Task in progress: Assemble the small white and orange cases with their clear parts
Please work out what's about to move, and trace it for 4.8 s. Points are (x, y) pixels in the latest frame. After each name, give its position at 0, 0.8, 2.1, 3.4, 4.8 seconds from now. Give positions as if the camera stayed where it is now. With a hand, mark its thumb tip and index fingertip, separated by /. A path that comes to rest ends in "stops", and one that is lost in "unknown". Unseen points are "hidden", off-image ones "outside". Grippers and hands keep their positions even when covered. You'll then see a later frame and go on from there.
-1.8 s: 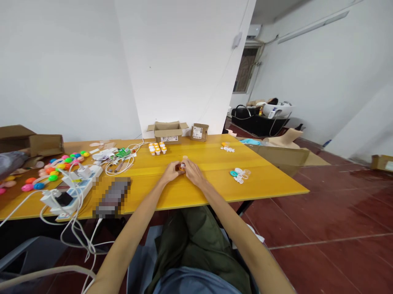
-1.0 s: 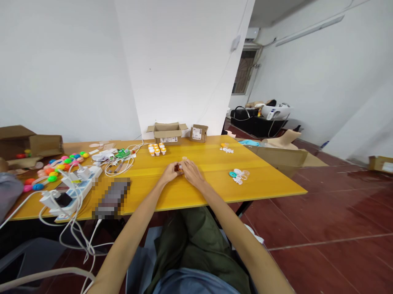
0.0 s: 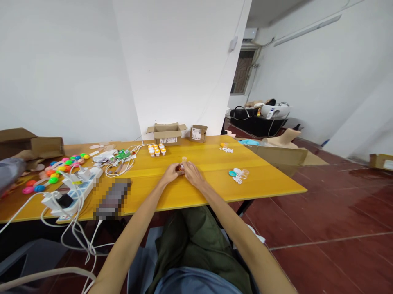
left hand: (184, 173)/(183, 171) (186, 173)/(184, 171) (183, 166)/(180, 161) stops
right hand: (184, 170)/(177, 168) (182, 169)/(178, 167) (179, 164)/(179, 165) (182, 158)/(181, 169) (182, 160)/(181, 158)

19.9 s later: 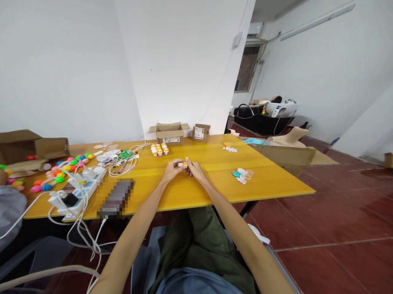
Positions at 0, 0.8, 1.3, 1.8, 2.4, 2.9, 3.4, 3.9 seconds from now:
right hand: (181, 158)/(183, 170) (181, 159)/(183, 169) (182, 158)/(182, 172) (184, 154)/(184, 173) (181, 155)/(181, 174) (181, 161)/(178, 176) (185, 161)/(183, 176) (184, 163)/(184, 172)

